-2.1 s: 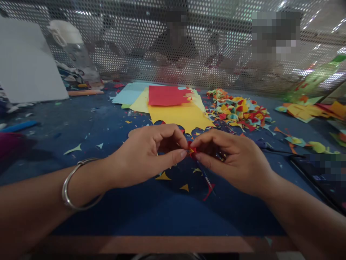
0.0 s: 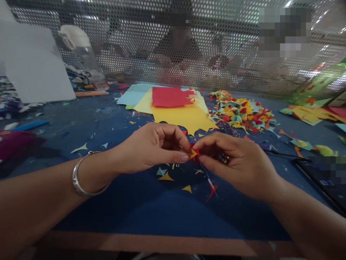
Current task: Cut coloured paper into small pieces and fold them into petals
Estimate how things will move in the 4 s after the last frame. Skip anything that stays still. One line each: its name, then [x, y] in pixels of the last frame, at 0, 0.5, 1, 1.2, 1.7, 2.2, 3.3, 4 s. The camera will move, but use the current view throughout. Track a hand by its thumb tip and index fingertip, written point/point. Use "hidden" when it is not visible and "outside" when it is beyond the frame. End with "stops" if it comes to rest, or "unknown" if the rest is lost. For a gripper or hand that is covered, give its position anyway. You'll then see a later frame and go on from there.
small red and yellow paper petal: [194, 153] [191, 154] [191, 156] [191, 156] [191, 160] [191, 164] [190, 162] [181, 138]
left hand: [191, 161]/[188, 152] [186, 159]/[187, 153] [190, 161]/[187, 156] [189, 162]/[185, 155] [183, 162]/[185, 163] [177, 165]/[182, 168] [177, 163]/[180, 165] [178, 138]/[173, 138]
right hand: [200, 157]/[193, 153] [200, 159]/[193, 156] [198, 159]/[192, 155] [198, 158]/[193, 156] [197, 160]/[191, 162] [197, 165]/[194, 170] [201, 160]/[197, 166] [253, 147]/[240, 140]

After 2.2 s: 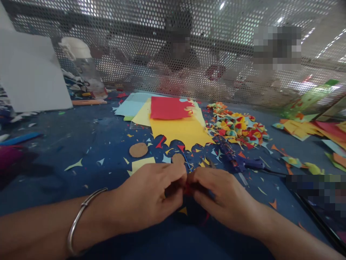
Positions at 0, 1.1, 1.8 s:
small red and yellow paper petal: [188, 187] [187, 185] [178, 158]
left hand: [174, 188]/[179, 192] [174, 184]/[177, 188] [175, 159]/[171, 158]
right hand: [193, 187]/[191, 193] [198, 184]/[193, 189] [247, 164]/[236, 155]

